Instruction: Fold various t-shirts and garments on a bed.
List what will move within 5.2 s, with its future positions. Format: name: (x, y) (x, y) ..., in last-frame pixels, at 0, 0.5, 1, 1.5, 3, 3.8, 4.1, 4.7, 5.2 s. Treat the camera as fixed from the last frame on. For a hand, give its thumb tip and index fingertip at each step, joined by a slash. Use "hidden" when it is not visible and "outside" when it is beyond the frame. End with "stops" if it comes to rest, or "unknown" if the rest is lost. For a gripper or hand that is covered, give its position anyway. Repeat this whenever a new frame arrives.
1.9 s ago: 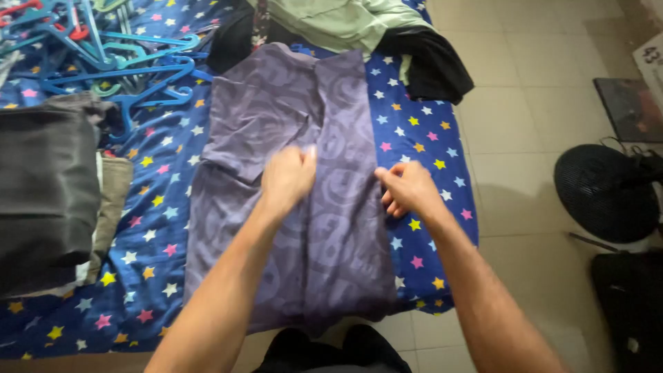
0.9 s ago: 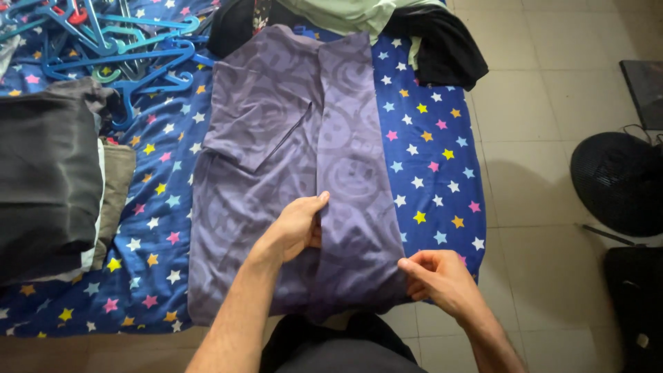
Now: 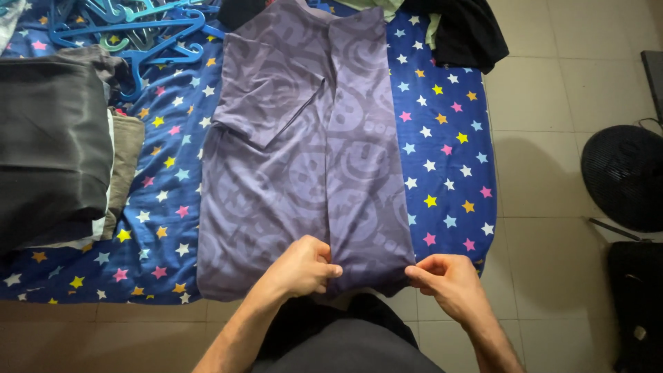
purple smiley-patterned t-shirt: (307, 150) (309, 152) (310, 153) (311, 157) (326, 152) (332, 156) (335, 159) (323, 149) (322, 151)
left hand: (341, 268)/(328, 275) (336, 294)/(328, 300) (342, 310)/(334, 316) (294, 278)/(287, 293) (308, 280)/(302, 290) (335, 300)/(332, 291) (331, 279)/(323, 272) (327, 155)/(318, 127) (323, 48)/(301, 50)
right hand: (409, 269)/(412, 275) (409, 282)/(414, 284) (410, 282)/(416, 289) (399, 237)/(409, 257) outside/(280, 2) (317, 30)/(318, 37) (316, 42)/(326, 45) (337, 102)/(345, 107) (307, 203)/(322, 217)

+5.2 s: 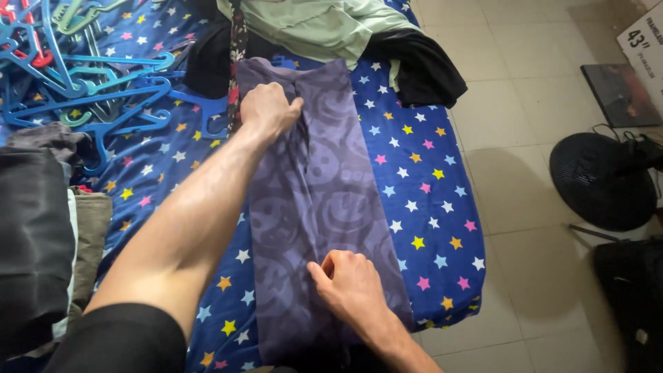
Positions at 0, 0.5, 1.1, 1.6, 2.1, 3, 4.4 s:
left hand: (301, 103)/(279, 106) (299, 93)/(280, 99) (298, 74)/(290, 80) (297, 129)/(283, 112) (302, 136)/(282, 108) (312, 251)/(306, 244) (332, 291)/(310, 261)
right hand: (308, 263)/(326, 274) (314, 243)/(326, 253) (320, 241)/(330, 249) (302, 258)/(302, 231) (256, 342)/(256, 287) (338, 299)/(350, 291) (367, 359)/(370, 359)

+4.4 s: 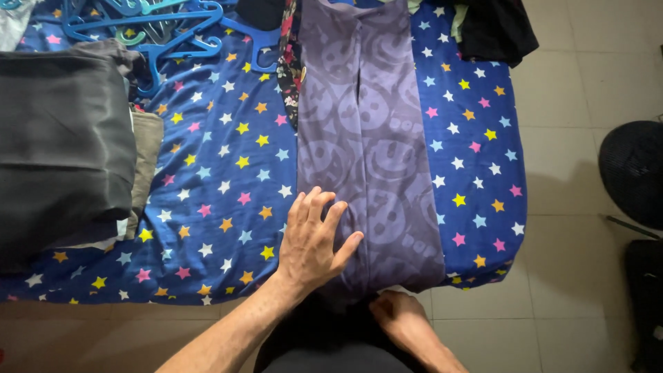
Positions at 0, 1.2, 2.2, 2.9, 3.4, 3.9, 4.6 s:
purple smiley-patterned t-shirt: (364, 150) (365, 163) (364, 183) (365, 155) (363, 146) (360, 138) (357, 143)
left hand: (359, 235)/(343, 203) (309, 275)/(314, 280) (327, 329)/(304, 270) (308, 283)/(339, 238) (308, 196)/(294, 201) (303, 184)/(291, 169) (348, 218)/(354, 192)
right hand: (376, 310)/(378, 311) (417, 273)/(413, 274) (428, 329)/(429, 289) (426, 247)/(426, 249) (421, 194)/(423, 198) (425, 185)/(433, 181) (353, 211)/(356, 176)

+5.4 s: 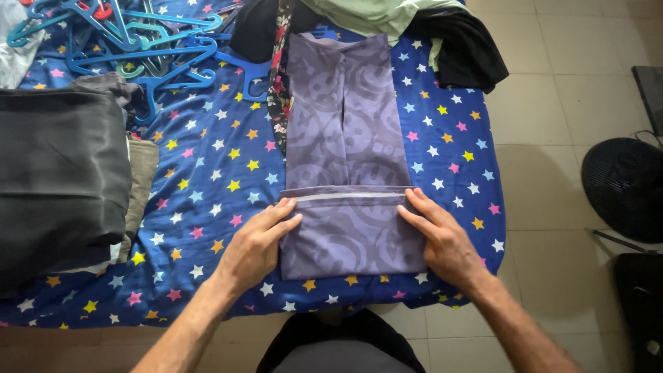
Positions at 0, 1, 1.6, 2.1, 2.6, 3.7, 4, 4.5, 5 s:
purple smiley-patterned t-shirt: (346, 163) (347, 146) (344, 111) (341, 118) (340, 115) (347, 112) (351, 108) (346, 126) (347, 163)
left hand: (277, 233)/(299, 215) (285, 200)/(290, 193) (288, 136)/(283, 151) (296, 137)/(291, 123) (306, 139)/(306, 116) (291, 127)/(298, 121) (302, 94)/(291, 111) (300, 124)/(283, 125) (299, 158)/(281, 167)
right hand: (425, 231)/(398, 208) (416, 206)/(405, 197) (402, 129)/(410, 140) (387, 131)/(398, 104) (374, 137)/(369, 112) (409, 129)/(396, 134) (405, 111)/(402, 128) (394, 134)/(407, 141) (396, 157)/(414, 155)

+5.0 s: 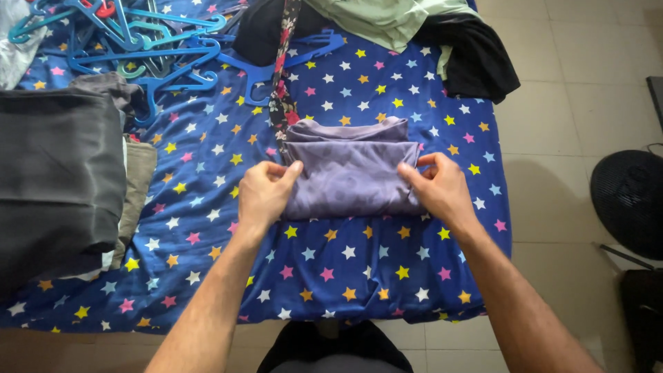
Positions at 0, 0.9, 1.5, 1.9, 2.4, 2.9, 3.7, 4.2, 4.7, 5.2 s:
purple smiley-patterned t-shirt: (351, 172) (349, 153) (349, 156) (352, 155) (358, 137) (324, 197) (325, 210) (316, 215) (239, 200) (189, 205)
left hand: (302, 166)/(284, 174) (304, 136)/(295, 118) (348, 156)/(310, 113) (342, 154)/(310, 115) (329, 143)/(306, 120) (298, 147)/(319, 153) (345, 198)/(330, 164) (302, 199)/(276, 175) (200, 241)/(210, 224) (162, 252)/(162, 248)
right hand: (402, 168)/(420, 166) (393, 130)/(413, 107) (365, 140)/(379, 111) (393, 138)/(412, 144) (380, 114)/(375, 109) (314, 253)/(297, 232) (360, 193)/(376, 182) (339, 176)/(329, 185) (263, 159)/(244, 165) (213, 156)/(200, 160)

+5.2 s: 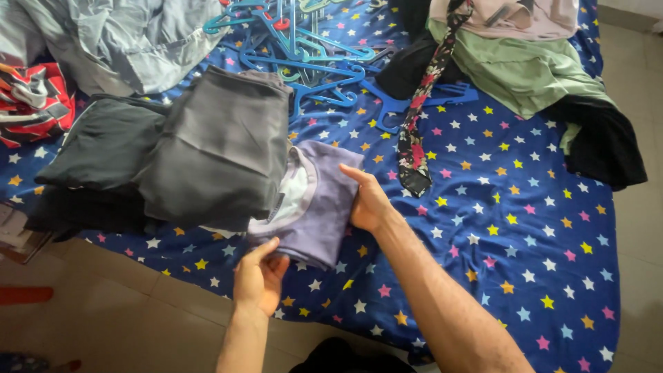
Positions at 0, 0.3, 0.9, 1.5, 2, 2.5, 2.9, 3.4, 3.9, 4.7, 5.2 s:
purple smiley-patterned t-shirt: (309, 204) (308, 205) (385, 233) (423, 253) (411, 252) (413, 258) (421, 246) (375, 232) (124, 119) (90, 154) (90, 154)
left hand: (271, 239)/(270, 235) (288, 232)/(291, 235) (351, 267)/(362, 250) (381, 233)/(383, 201) (396, 247)/(373, 208) (368, 233)/(354, 229) (379, 218)/(391, 221) (320, 225)/(337, 221) (40, 125)/(91, 97) (71, 194)/(81, 180) unknown
right hand: (341, 167)/(324, 167) (342, 166)/(324, 169) (445, 196)/(424, 184) (478, 251)/(482, 236) (441, 232)/(457, 207) (455, 240)/(450, 236) (477, 246)/(459, 230) (434, 204)/(419, 185) (216, 51)/(210, 46) (231, 75)/(223, 49) (495, 193)/(502, 184)

